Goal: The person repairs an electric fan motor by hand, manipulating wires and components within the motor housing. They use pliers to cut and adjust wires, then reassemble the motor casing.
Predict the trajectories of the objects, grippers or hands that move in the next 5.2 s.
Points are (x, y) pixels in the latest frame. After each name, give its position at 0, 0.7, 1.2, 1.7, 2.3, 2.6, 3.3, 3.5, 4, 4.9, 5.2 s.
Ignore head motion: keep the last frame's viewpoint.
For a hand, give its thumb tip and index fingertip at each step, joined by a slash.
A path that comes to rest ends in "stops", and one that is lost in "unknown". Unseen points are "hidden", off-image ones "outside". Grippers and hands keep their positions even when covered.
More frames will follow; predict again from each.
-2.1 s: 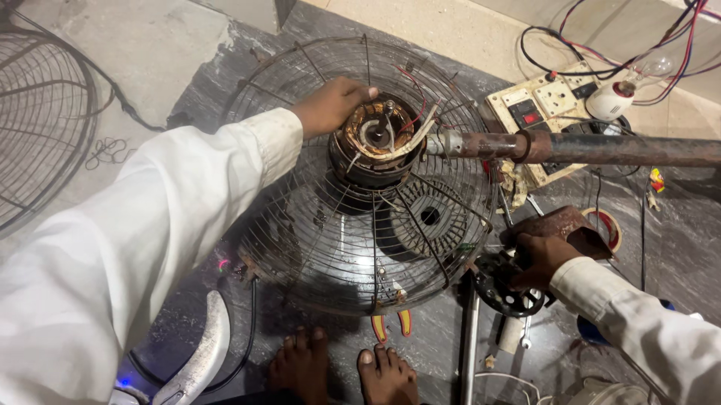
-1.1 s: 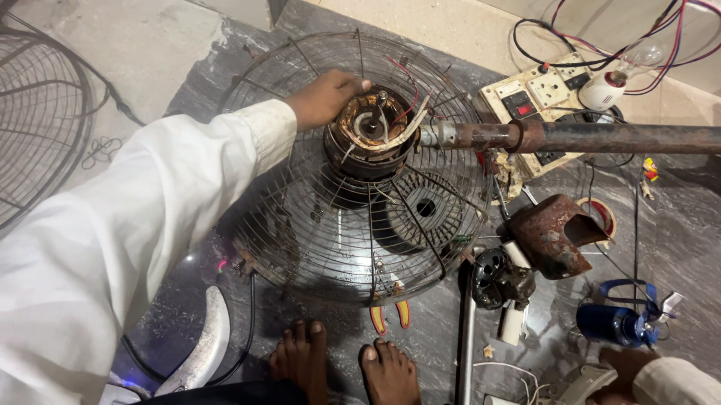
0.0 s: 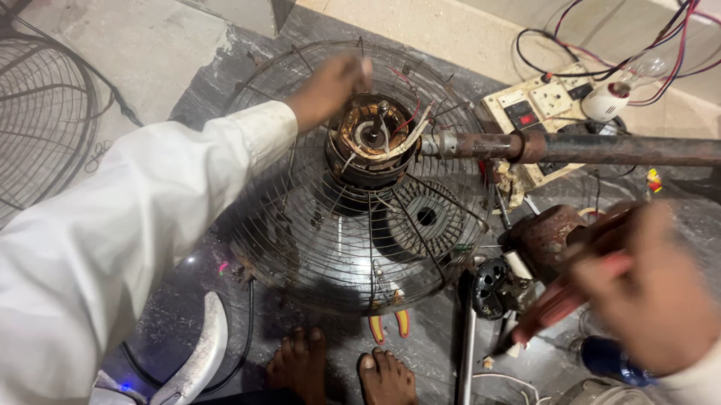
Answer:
red-handled combination pliers: (569, 290) (538, 125) (423, 152) (488, 162) (488, 156) (488, 153) (485, 233) (477, 247) (464, 240) (435, 228) (403, 198)
thin red motor lead wire: (411, 89) (411, 89) (411, 89) (411, 89) (423, 88) (435, 87) (424, 89) (421, 94) stops
left hand: (370, 62)/(370, 75) (486, 199)/(458, 192) (386, 174)/(375, 155) (412, 90)/(398, 32) (416, 64)/(414, 73) (432, 72)/(437, 78) (424, 101)/(432, 86) (417, 107)/(416, 87) (393, 212)/(436, 217) (400, 230)/(418, 206) (371, 205)/(393, 179)
right hand: (510, 297)/(537, 287) (399, 311)/(404, 295) (442, 163)/(434, 124) (499, 196)/(498, 163) (499, 211)/(480, 178) (500, 206)/(484, 168) (500, 274)/(497, 253) (501, 285)/(488, 260) (472, 272)/(471, 243) (441, 254)/(434, 217) (422, 211)/(416, 179)

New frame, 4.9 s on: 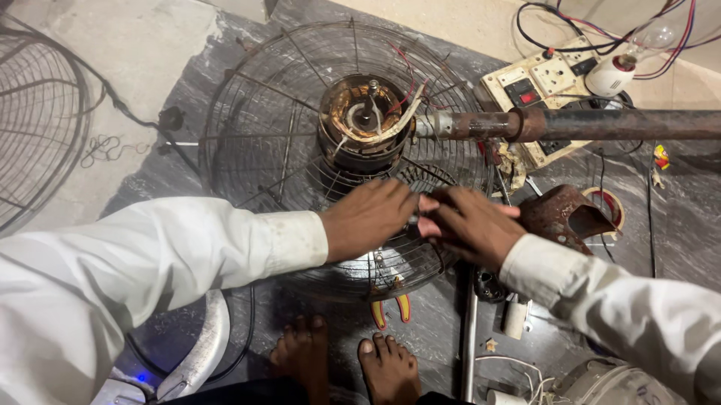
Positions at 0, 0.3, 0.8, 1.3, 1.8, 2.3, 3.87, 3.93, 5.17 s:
red-handled combination pliers: (428, 216) (394, 187) (421, 186) (423, 189) (383, 197) stops
black motor end cover with gearbox and capacitor: (492, 285) (492, 285) (490, 268) (494, 281) (530, 200) (474, 253) (495, 281) stops
left hand: (393, 219)/(411, 193) (363, 195)/(385, 167) (381, 239)/(414, 202) (378, 229)/(416, 202) (366, 105)/(361, 72) (373, 130)/(357, 83) (370, 146)/(364, 138) (370, 145)/(363, 139) (347, 154)/(343, 144)
right hand: (436, 242)/(428, 205) (416, 199)/(408, 166) (481, 279)/(489, 233) (508, 301)/(508, 246) (541, 228)/(528, 159) (499, 272)/(477, 226) (478, 237)/(475, 218) (460, 221)/(458, 197) (405, 228)/(377, 218)

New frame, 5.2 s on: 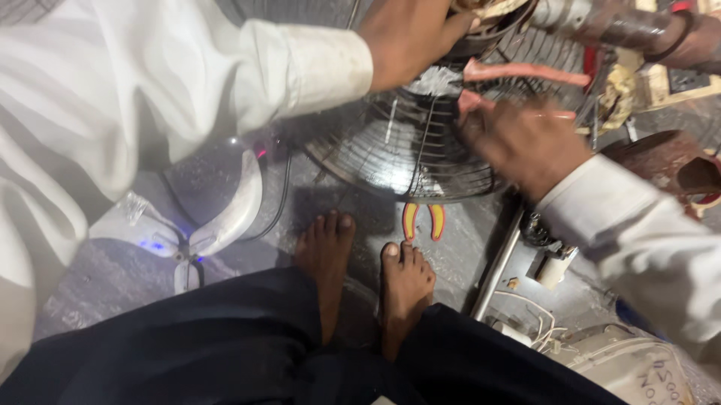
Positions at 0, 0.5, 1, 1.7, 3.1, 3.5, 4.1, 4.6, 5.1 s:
yellow and red wire cutter: (424, 211) (424, 211) (443, 221) (468, 233) outside outside outside (649, 13) outside
left hand: (475, 26)/(474, 10) (503, 31)/(494, 18) (507, 38)/(516, 6) (505, 41)/(514, 4) (557, 11)/outside outside outside (503, 21)/(495, 16) outside/(505, 2)
right hand: (499, 148)/(471, 126) (451, 247)/(415, 229) (464, 239)/(453, 212) (490, 255)/(477, 220) outside (610, 33)/outside outside (610, 76)/(615, 64) (573, 74)/(594, 60)

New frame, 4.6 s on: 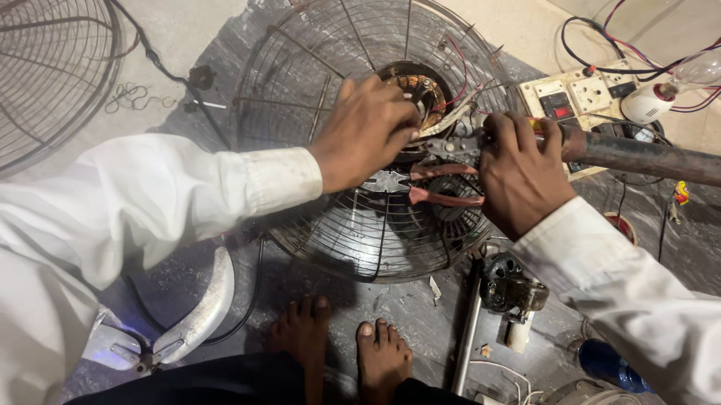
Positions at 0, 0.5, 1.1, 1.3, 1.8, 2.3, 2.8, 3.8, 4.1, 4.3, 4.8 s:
yellow and red wire cutter: (479, 144) (471, 131) (467, 135) (466, 135) (465, 134) (458, 137) (462, 135) (460, 129) (459, 134) (468, 134) (468, 132)
left hand: (411, 132)/(405, 128) (417, 117)/(410, 118) (419, 116)/(409, 123) (419, 117)/(410, 121) (419, 116)/(407, 123) (420, 116)/(409, 121) (420, 118)/(412, 119) (425, 143)/(421, 116) (428, 141)/(415, 122) stops
right hand: (493, 161)/(496, 151) (471, 159)/(484, 147) (471, 152)/(482, 136) (473, 155)/(482, 134) (477, 152)/(483, 134) (465, 154)/(479, 133) (467, 150)/(487, 132) (467, 146)/(483, 122) (473, 140)/(490, 125) (480, 147)/(495, 127) (477, 153)/(487, 131)

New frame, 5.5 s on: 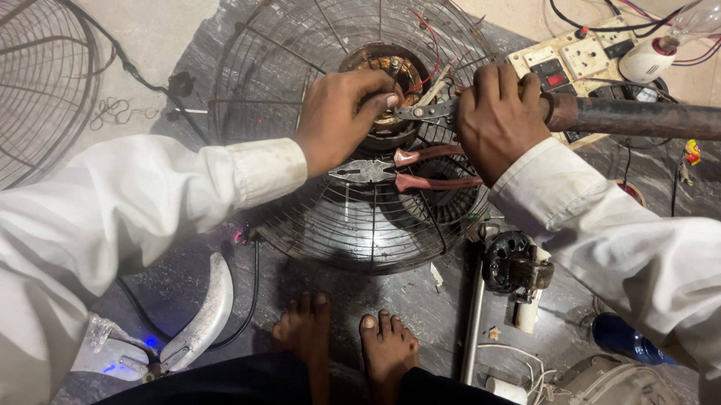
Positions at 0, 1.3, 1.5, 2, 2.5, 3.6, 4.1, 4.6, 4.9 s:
yellow and red wire cutter: (448, 111) (443, 112) (464, 115) (435, 176) (417, 175) (382, 201) (394, 194) (391, 179) (389, 177)
left hand: (394, 97)/(394, 95) (396, 86)/(394, 91) (390, 78)/(388, 85) (305, 138)/(295, 138) (305, 160)/(288, 164) (380, 232)/(364, 218) (362, 208)/(353, 188) (321, 323)/(317, 305) (319, 316)/(314, 303)
right hand: (471, 111)/(481, 97) (480, 125)/(483, 109) (498, 138)/(494, 132) (454, 199)/(448, 192) (428, 207)/(412, 207) (405, 239)/(384, 235) (416, 221)/(402, 212) (403, 193)/(392, 193) (401, 199)/(396, 193)

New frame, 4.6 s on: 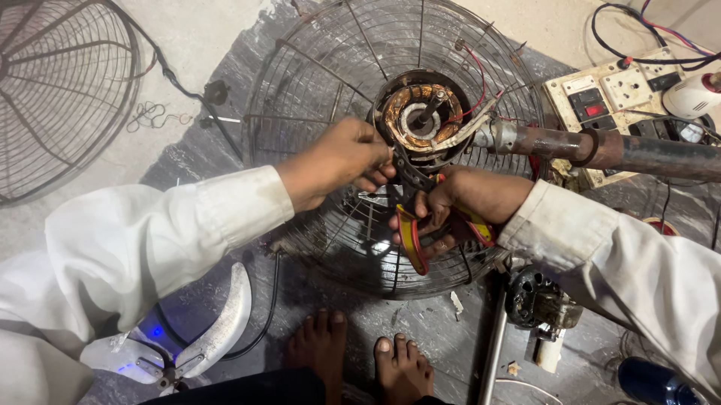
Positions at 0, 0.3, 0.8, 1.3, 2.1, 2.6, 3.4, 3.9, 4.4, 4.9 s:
yellow and red wire cutter: (426, 205) (424, 205) (429, 207) (426, 201) (420, 208) (413, 217) (430, 284) (441, 331) stops
right hand: (435, 216)/(423, 214) (432, 222)/(427, 214) (431, 220)/(424, 216) (431, 213)/(409, 214) (406, 212)/(402, 223) (400, 244)/(412, 243) (444, 366)/(446, 357) (454, 220)/(442, 204) (448, 163)/(460, 142) (493, 118)/(486, 125)

